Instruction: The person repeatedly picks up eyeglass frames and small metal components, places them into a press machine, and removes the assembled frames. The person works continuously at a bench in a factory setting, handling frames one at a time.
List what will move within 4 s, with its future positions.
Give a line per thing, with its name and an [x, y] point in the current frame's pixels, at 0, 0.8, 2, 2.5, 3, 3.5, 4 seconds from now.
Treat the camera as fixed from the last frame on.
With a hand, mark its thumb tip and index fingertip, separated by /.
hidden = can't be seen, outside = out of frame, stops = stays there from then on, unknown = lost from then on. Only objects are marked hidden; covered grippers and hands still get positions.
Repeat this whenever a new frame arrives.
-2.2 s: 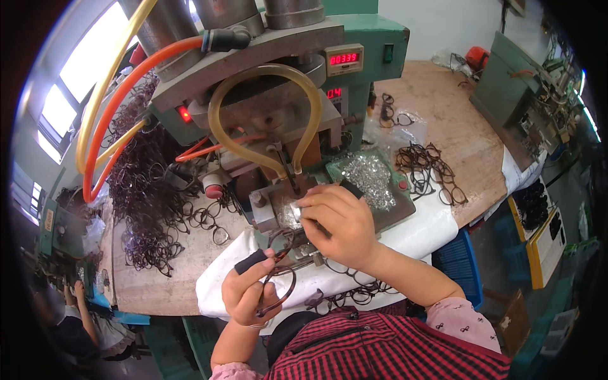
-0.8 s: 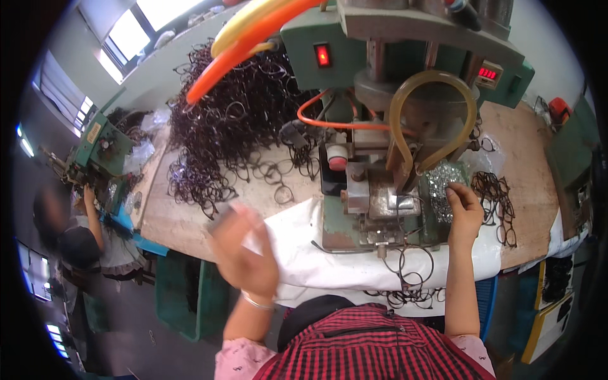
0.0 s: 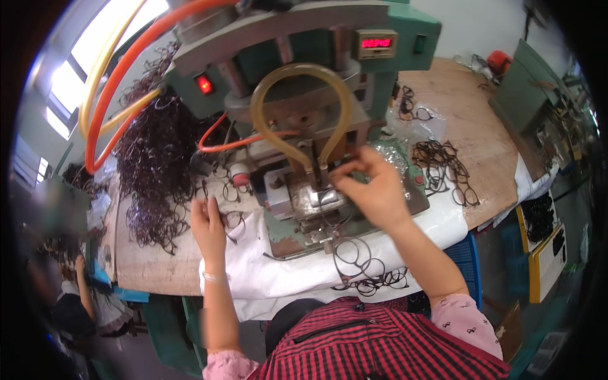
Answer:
dark eyeglass frame: [228, 223] [333, 242] [345, 236] [345, 236] hidden hidden hidden
dark eyeglass frame: hidden [223, 218] [225, 220] [235, 231] [300, 269] [347, 232] [364, 232]
left hand: [211, 202]/[211, 208] [325, 228]/[345, 237] [224, 216]/[224, 213] [221, 223]/[223, 217] [277, 234]/[287, 226] [330, 216]/[346, 230] [195, 218]/[198, 210]
right hand: [339, 181]/[341, 157] [391, 191]/[395, 181] [398, 197]/[397, 189] [335, 187]/[343, 159] [362, 197]/[364, 172] [385, 174]/[388, 168] [393, 180]/[392, 173]

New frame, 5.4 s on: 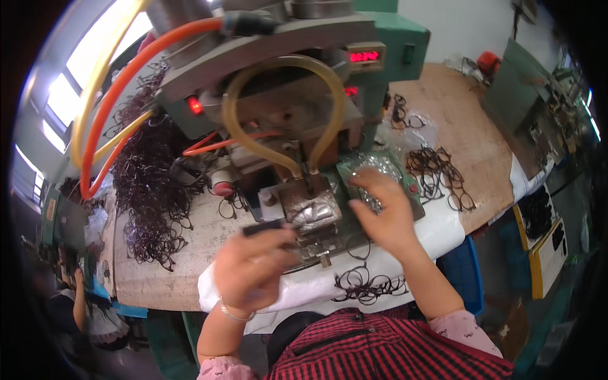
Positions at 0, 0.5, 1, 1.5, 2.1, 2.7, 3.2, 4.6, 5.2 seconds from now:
dark eyeglass frame: [283, 236] [351, 242] [356, 246] [356, 246] hidden hidden hidden hidden hidden
dark eyeglass frame: hidden hidden hidden [217, 213] [187, 189] [249, 234] [349, 242] [380, 237] hidden
dark eyeglass frame: hidden hidden hidden hidden hidden hidden hidden [233, 209] [239, 234]
left hand: [281, 255]/[278, 254] [333, 254]/[336, 257] [208, 198]/[202, 192] [215, 226]/[208, 221] [212, 207]/[203, 198] [270, 245]/[261, 248] [330, 255]/[333, 256] [210, 229]/[205, 223] [244, 254]/[235, 246]
right hand: [356, 203]/[357, 183] [384, 186]/[388, 184] [395, 190]/[394, 186] [408, 207]/[406, 200] [316, 201]/[324, 166] [351, 223]/[345, 197] [385, 184]/[388, 182] [408, 182]/[407, 176] [324, 200]/[334, 172]

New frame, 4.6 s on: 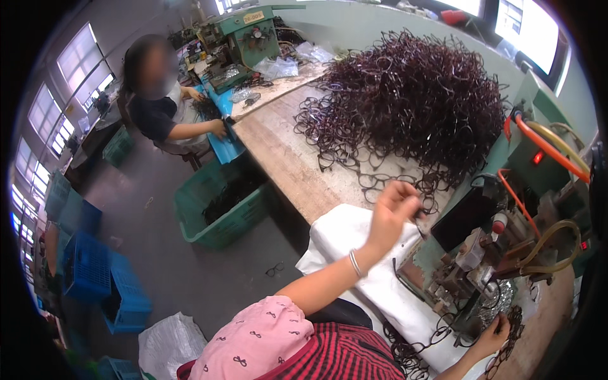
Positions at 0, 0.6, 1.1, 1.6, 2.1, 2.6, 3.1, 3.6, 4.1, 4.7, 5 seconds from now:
dark eyeglass frame: [409, 195] [410, 220] [454, 167] [442, 306] [447, 323] [444, 328] [444, 328] hidden hidden hidden hidden
dark eyeglass frame: hidden hidden hidden hidden hidden [396, 180] [377, 171] [510, 214] [490, 314] [491, 308] [491, 308]
dark eyeglass frame: hidden hidden hidden hidden hidden hidden hidden hidden hidden [451, 356] [446, 337]
left hand: [417, 199]/[417, 190] [463, 257]/[464, 246] [510, 219]/[510, 208] [465, 309]/[472, 316] [459, 317]/[468, 318] [410, 172]/[404, 165] [386, 153]/[384, 163] [501, 202]/[503, 198] [468, 319]/[477, 314] [442, 324]/[459, 312] [432, 353]/[437, 349]
right hand: [499, 319]/[502, 315] [493, 276]/[507, 267] [491, 272]/[506, 261] [488, 311]/[494, 308] [490, 304]/[495, 303] [501, 296]/[503, 295] [500, 310]/[504, 305] [493, 272]/[506, 260] [486, 309]/[491, 307] [494, 314]/[496, 313] [496, 300]/[501, 296]

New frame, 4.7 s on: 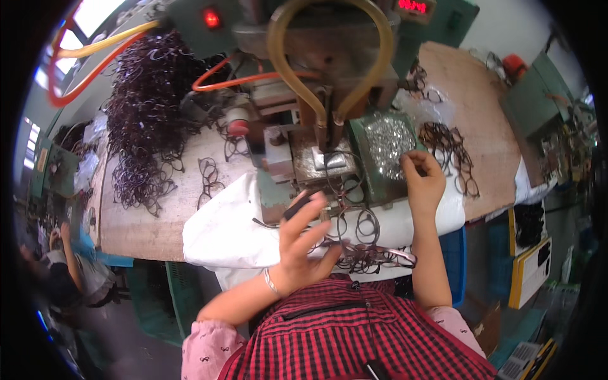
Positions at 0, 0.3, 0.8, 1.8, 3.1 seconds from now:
dark eyeglass frame: [382, 256] [352, 247] [351, 241] [162, 126] [338, 217]
left hand: [339, 236]/[332, 220] [359, 269]/[359, 261] [356, 252]/[358, 232] [215, 110]/[209, 81] [330, 201]/[354, 210]
right hand: [405, 160]/[407, 156] [389, 150]/[392, 142] [361, 150]/[359, 141] [325, 152]/[345, 117] [381, 146]/[382, 136]

